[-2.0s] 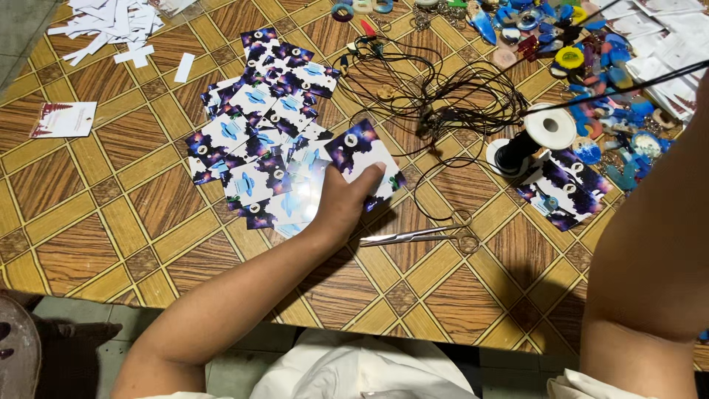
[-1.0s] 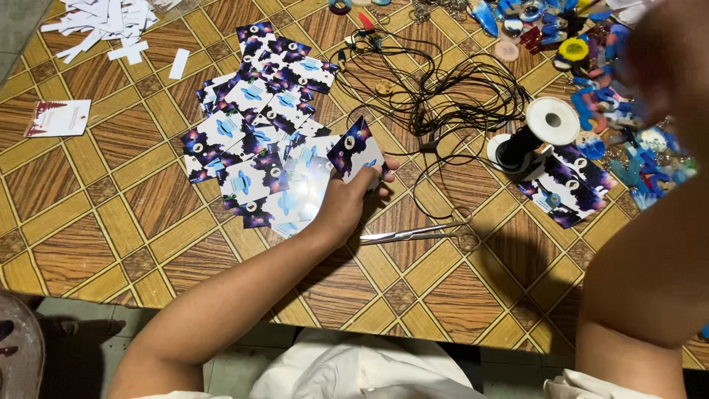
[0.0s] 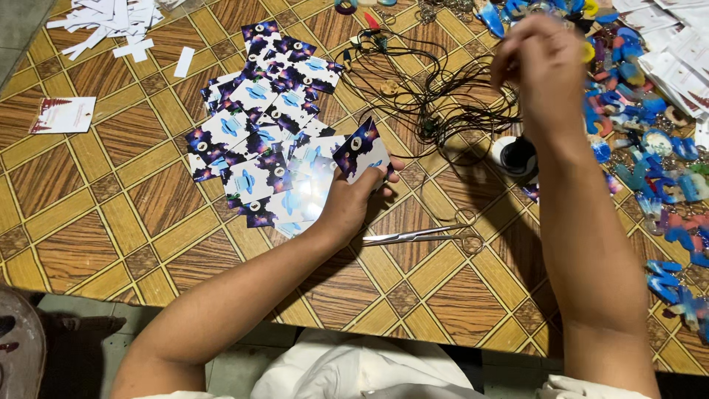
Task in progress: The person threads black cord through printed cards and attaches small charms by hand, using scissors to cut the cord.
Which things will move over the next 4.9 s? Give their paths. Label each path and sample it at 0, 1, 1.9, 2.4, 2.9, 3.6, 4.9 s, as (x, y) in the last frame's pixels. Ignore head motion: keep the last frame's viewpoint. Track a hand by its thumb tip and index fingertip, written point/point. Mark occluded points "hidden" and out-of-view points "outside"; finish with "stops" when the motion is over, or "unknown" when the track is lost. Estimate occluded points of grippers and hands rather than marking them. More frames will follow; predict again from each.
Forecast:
purple and white printed card: (362, 154) (380, 155) (370, 145) (437, 248) (344, 108) (370, 135) (444, 240)
black cord necklace with dark pendant: (460, 139) (451, 165) (455, 144) (480, 121) (498, 118) (439, 189) (470, 206)
left hand: (381, 167)/(403, 167) (392, 168)/(396, 158) (380, 156)/(373, 168) (423, 259)/(438, 248) (349, 115)/(357, 130) (369, 137)/(382, 139) (471, 183)/(468, 169)
right hand: (524, 47)/(503, 55) (605, 143)/(560, 121) (494, 71)/(475, 72) (672, 24)/(586, 47) (708, 97)/(680, 99) (467, 202)/(472, 181) (477, 164)/(482, 170)

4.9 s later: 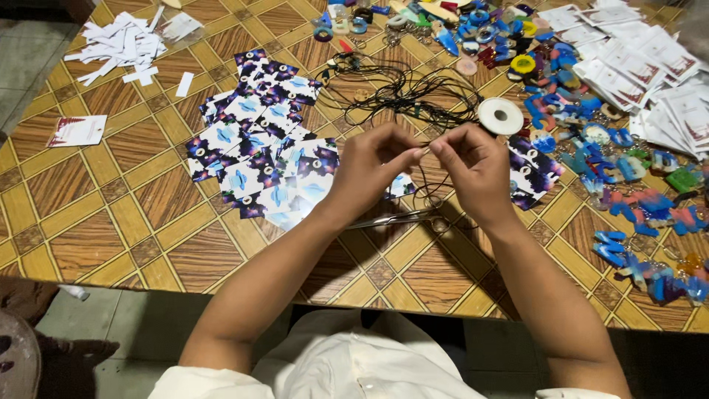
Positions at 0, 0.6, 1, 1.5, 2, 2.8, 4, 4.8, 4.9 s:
black cord necklace with dark pendant: (428, 177) (428, 180) (435, 174) (422, 189) (414, 181) (419, 186) (491, 90) (464, 89) (452, 103)
left hand: (425, 156)/(422, 146) (400, 159)/(404, 160) (353, 100)/(358, 109) (340, 94)/(345, 100) (408, 152)/(409, 149) (418, 163)/(420, 155) (378, 121)/(379, 110) (313, 81)/(320, 77) (308, 79)/(317, 77)
right hand: (430, 143)/(435, 148) (438, 156)/(445, 162) (507, 123)/(511, 136) (482, 168)/(481, 176) (413, 192)/(412, 186) (411, 185)/(408, 171) (641, 49)/(619, 74) (620, 84)/(606, 101) (609, 102)/(576, 85)

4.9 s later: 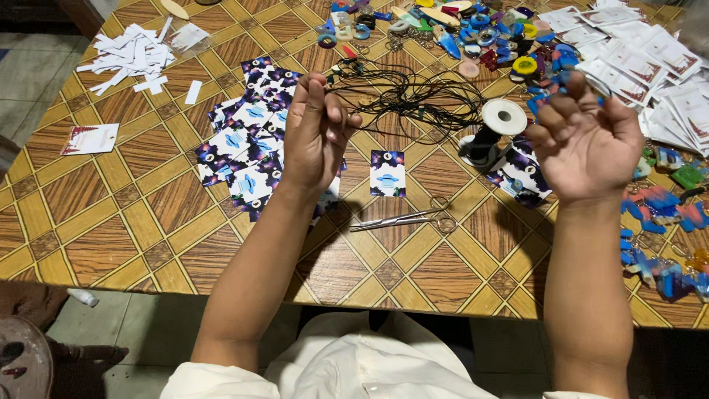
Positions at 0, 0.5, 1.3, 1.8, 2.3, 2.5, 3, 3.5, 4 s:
black cord necklace with dark pendant: (454, 105) (435, 145) (479, 104) (425, 181) (437, 176) (434, 177) (419, 182) (399, 148) (438, 132)
left hand: (314, 84)/(323, 83) (379, 130)/(393, 120) (343, 101)/(334, 76) (394, 146)/(410, 117) (402, 151)/(421, 131) (400, 151)/(419, 131) (395, 146)/(416, 122) (334, 109)/(346, 99) (336, 102)/(354, 100)
right hand: (608, 100)/(575, 85) (480, 138)/(463, 106) (615, 110)/(644, 81) (436, 158)/(426, 135) (442, 137)/(440, 152) (442, 139)/(440, 155) (407, 174)/(400, 152) (417, 173)/(410, 175) (541, 119)/(535, 121)

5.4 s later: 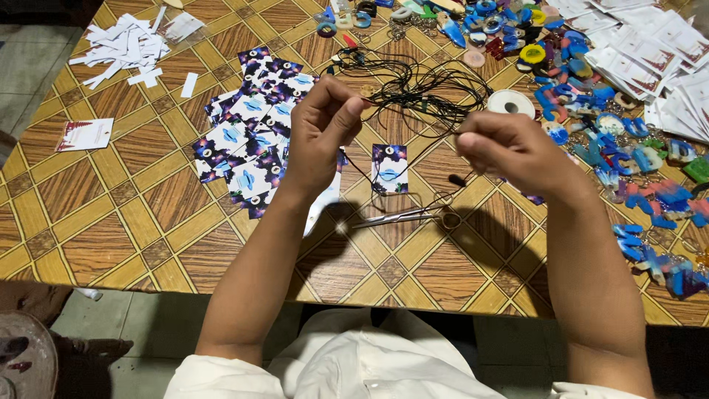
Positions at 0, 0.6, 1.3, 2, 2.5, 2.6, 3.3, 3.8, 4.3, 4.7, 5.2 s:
black cord necklace with dark pendant: (410, 166) (439, 172) (442, 135) (382, 156) (364, 136) (365, 139) (350, 166) (397, 125) (437, 191) (435, 188) (428, 166)
left hand: (361, 99)/(366, 103) (449, 200)/(451, 131) (352, 93)/(353, 109) (357, 104)/(379, 91) (332, 84)/(340, 65) (323, 83)/(331, 61) (323, 96)/(343, 86) (288, 81)/(294, 70) (425, 154)/(438, 154) (431, 167)/(429, 159) (397, 131)/(397, 125)
right hand: (462, 142)/(456, 155) (460, 148)/(454, 160) (550, 114)/(541, 124) (415, 173)/(416, 150) (396, 187)/(392, 198) (402, 196)/(397, 204) (401, 161)/(395, 170) (476, 139)/(466, 158) (450, 164)/(445, 172) (436, 164)/(436, 170) (462, 142)/(457, 158)

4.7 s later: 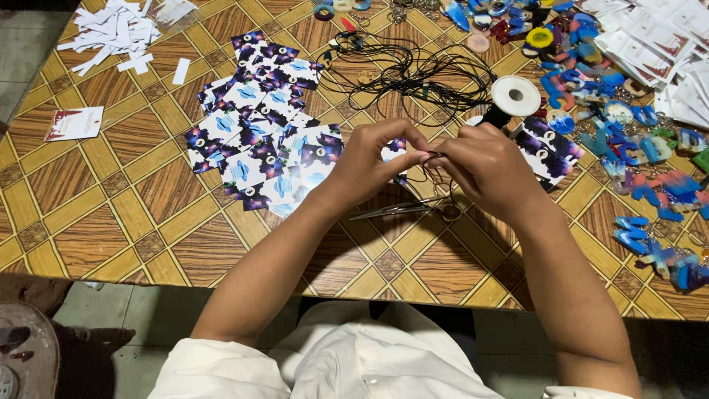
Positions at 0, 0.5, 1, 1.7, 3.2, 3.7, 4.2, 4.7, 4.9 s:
purple and white printed card: (393, 155) (393, 155) (393, 155) (393, 155) (393, 155) (393, 155) (292, 260) (359, 287) (410, 177)
black cord necklace with dark pendant: (434, 180) (428, 157) (447, 175) (404, 131) (394, 142) (400, 146) (392, 153) (399, 150) (388, 138)
left hand: (431, 158)/(429, 149) (396, 120)/(395, 114) (397, 124)/(397, 141) (335, 73)/(348, 88) (326, 77)/(334, 61) (345, 90)/(351, 79) (349, 98)/(354, 86) (366, 100)/(366, 82) (345, 94)/(356, 62)
right hand: (436, 155)/(436, 161) (463, 132)/(458, 148) (503, 119)/(494, 125) (486, 156)/(479, 155) (449, 183)/(459, 185) (464, 180)/(457, 158) (312, 286)/(298, 248) (386, 288)/(389, 288) (443, 187)/(428, 174)

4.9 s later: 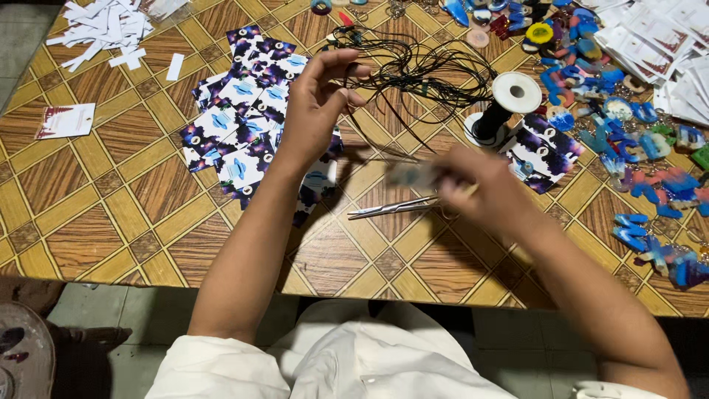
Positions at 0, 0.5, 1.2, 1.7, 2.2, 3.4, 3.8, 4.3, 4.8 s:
purple and white printed card: (412, 175) (455, 150) (374, 99) (384, 112) (381, 141) (419, 170) (429, 188) (422, 183) (422, 162)
black cord necklace with dark pendant: (388, 135) (382, 141) (402, 151) (416, 158) (422, 154) (434, 133) (437, 125) (430, 128) (434, 122)
left hand: (345, 90)/(355, 57) (318, 116)/(348, 79) (366, 99)/(360, 98) (374, 102)/(382, 96) (389, 125)/(405, 130) (419, 163)/(418, 171) (423, 174)/(421, 188) (438, 165)/(426, 175) (418, 150)/(416, 157)
right hand: (444, 184)/(429, 172) (476, 124)/(466, 106) (442, 171)/(432, 168) (445, 155)/(441, 140) (442, 160)/(439, 144) (496, 106)/(506, 97) (459, 130)/(467, 118) (434, 161)/(436, 141) (457, 143)/(460, 144)

